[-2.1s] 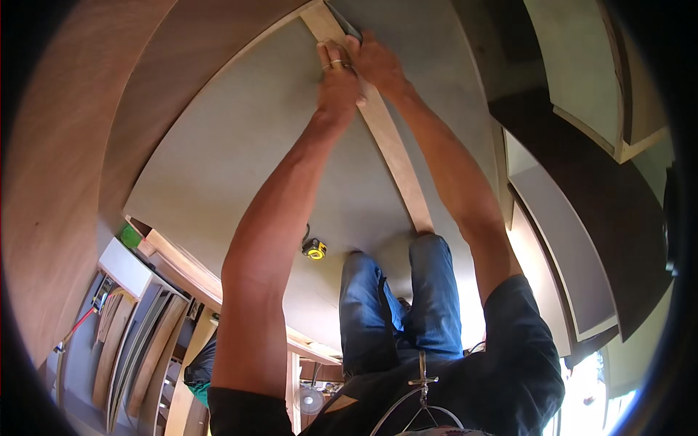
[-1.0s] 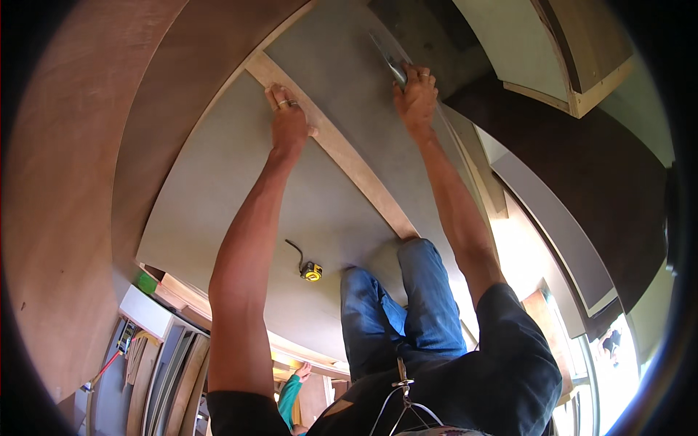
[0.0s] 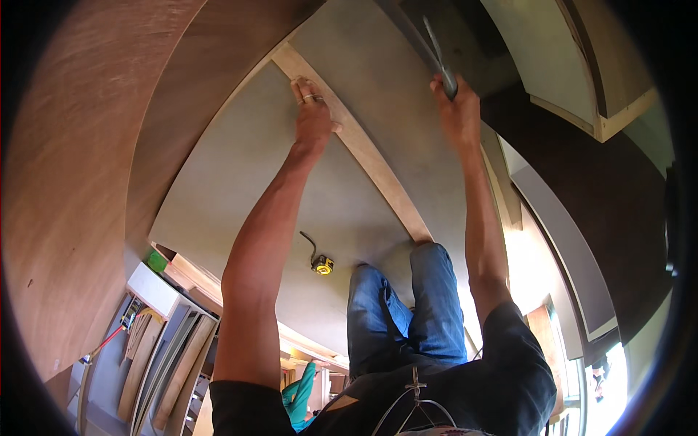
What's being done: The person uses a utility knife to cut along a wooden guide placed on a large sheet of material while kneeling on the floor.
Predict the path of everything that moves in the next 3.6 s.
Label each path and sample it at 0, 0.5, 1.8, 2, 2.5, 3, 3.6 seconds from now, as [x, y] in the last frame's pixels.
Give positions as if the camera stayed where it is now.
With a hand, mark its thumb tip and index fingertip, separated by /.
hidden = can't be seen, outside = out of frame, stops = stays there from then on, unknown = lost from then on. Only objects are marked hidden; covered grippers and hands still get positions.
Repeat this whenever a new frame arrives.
utility knife: [447, 81] [417, 178] [395, 150] [371, 123] [432, 215] [430, 178] [404, 188]
left hand: [340, 126]/[308, 86] [337, 123]/[311, 82] [403, 210]/[387, 171] [402, 211]/[385, 170] [398, 202]/[384, 163] [393, 284]/[368, 272] [372, 334]/[343, 343]
right hand: [435, 84]/[440, 83] [409, 179]/[417, 176] [393, 157]/[401, 150] [370, 132]/[379, 124] [431, 222]/[435, 211] [431, 184]/[435, 179] [395, 198]/[393, 180]

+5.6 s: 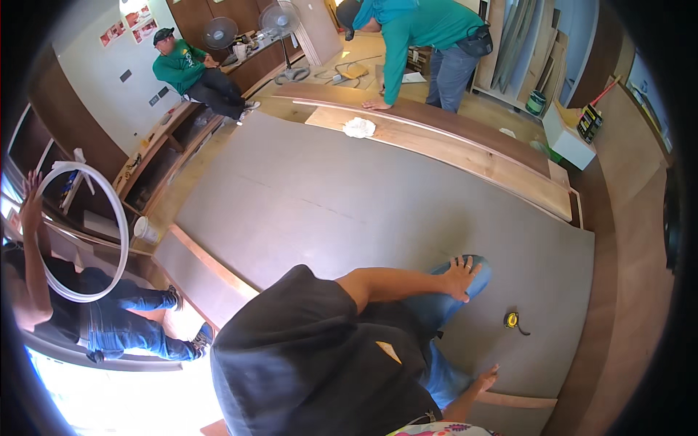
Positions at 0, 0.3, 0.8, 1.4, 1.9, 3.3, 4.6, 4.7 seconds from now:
utility knife: [496, 368] [497, 368] [495, 367] [493, 366] [492, 367] [488, 376] [477, 385] [470, 389]
left hand: [464, 301]/[478, 264] [465, 300]/[478, 263] [465, 300]/[477, 264] [464, 302]/[476, 266] [464, 307]/[477, 272] [460, 320]/[474, 285] [447, 333]/[463, 298] [438, 336]/[455, 301]
right hand: [497, 364]/[494, 371] [496, 364]/[494, 371] [491, 362]/[497, 367] [493, 363]/[496, 370] [490, 363]/[497, 366] [489, 372]/[489, 380] [478, 383]/[477, 390] [471, 386]/[470, 393]

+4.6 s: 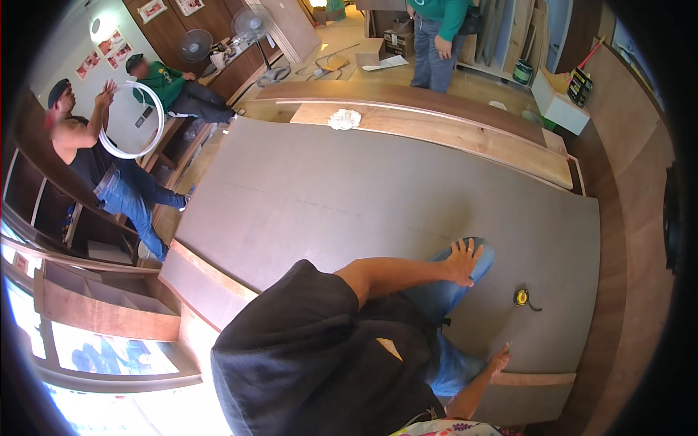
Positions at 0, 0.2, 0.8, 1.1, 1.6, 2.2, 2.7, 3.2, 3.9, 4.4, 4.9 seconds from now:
utility knife: [506, 346] [500, 350] [492, 360] [486, 406] [453, 418] [486, 416] [446, 420] [496, 416] [504, 414] [483, 420] [457, 415]
left hand: [469, 285]/[478, 246] [460, 289]/[470, 249] [445, 299]/[456, 257] [443, 308]/[461, 268] [458, 378]/[475, 370] [474, 407]/[496, 411] stops
right hand: [508, 342]/[507, 351] [501, 346]/[501, 356] [491, 354]/[493, 359] [487, 404]/[482, 401] [457, 420]/[449, 414] [484, 415]/[481, 415] [449, 421]/[438, 421] [497, 414]/[488, 417] [504, 413]/[495, 414] [486, 420]/[474, 419] [464, 413]/[452, 416]

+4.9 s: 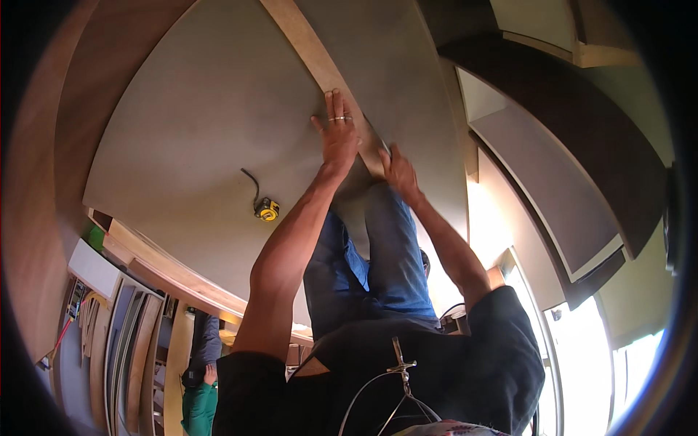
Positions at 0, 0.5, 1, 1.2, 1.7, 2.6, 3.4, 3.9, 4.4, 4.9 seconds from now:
utility knife: [386, 150] [335, 50] [354, 74] [336, 57] [392, 146] [394, 163] [393, 162] [445, 90] [453, 83] [461, 99]
left hand: [358, 139]/[344, 99] [357, 141]/[341, 101] [354, 140]/[338, 100] [353, 139]/[339, 99] [354, 137]/[339, 100] [364, 158]/[353, 110] stops
right hand: [380, 149]/[390, 145] [333, 68]/[342, 61] [349, 87]/[358, 81] [332, 70]/[343, 63] [390, 149]/[397, 148] [393, 169]/[398, 165] [391, 168]/[398, 162] [437, 96]/[447, 93] [439, 88]/[451, 83] [449, 102]/[456, 94]

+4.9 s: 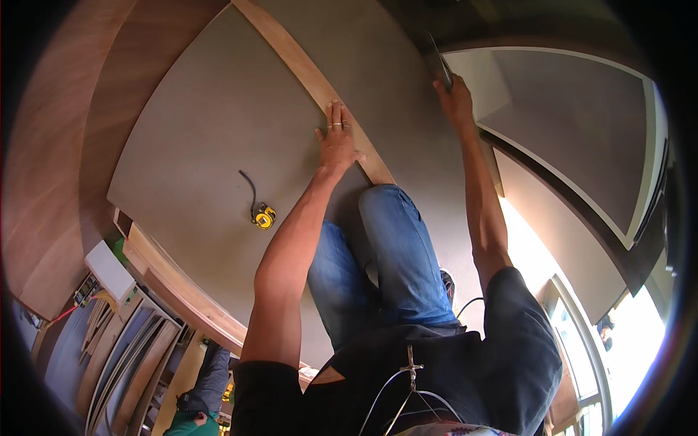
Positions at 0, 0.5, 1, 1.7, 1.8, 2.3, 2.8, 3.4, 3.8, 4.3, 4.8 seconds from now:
utility knife: [446, 76] [418, 185] [385, 149] [371, 137] [369, 128] [358, 107] [353, 110] [352, 102] [352, 105] [347, 95] hidden
left hand: [362, 159]/[342, 108] [366, 169]/[345, 136] [341, 274]/[314, 261] [333, 329]/[298, 340] [332, 330]/[297, 340] [333, 331]/[299, 341] [332, 329]/[297, 339] [331, 323]/[296, 337] stops
right hand: [434, 79]/[441, 74] [413, 191]/[417, 180] [380, 163]/[382, 145] [372, 155]/[366, 127] [370, 145]/[365, 117] [358, 123]/[357, 101] [350, 126]/[352, 106] [348, 121]/[351, 99] [349, 123]/[354, 104] [347, 110]/[352, 95] unknown

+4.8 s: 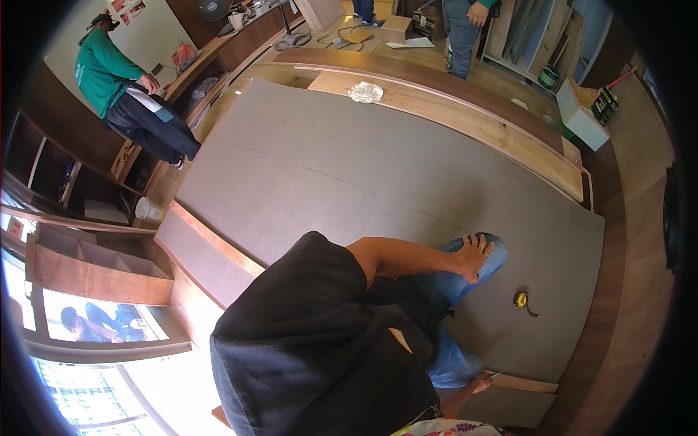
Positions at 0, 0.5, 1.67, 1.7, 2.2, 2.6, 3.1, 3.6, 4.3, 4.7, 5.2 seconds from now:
utility knife: hidden hidden [490, 380] [491, 381] [470, 410] [434, 388] [460, 368] [484, 368] [501, 367] [428, 349] [500, 368]
left hand: [474, 279]/[490, 242] [474, 279]/[490, 243] [475, 279]/[490, 242] [476, 278]/[490, 242] [474, 284]/[498, 265] [453, 316]/[468, 315] [457, 347]/[481, 359] stops

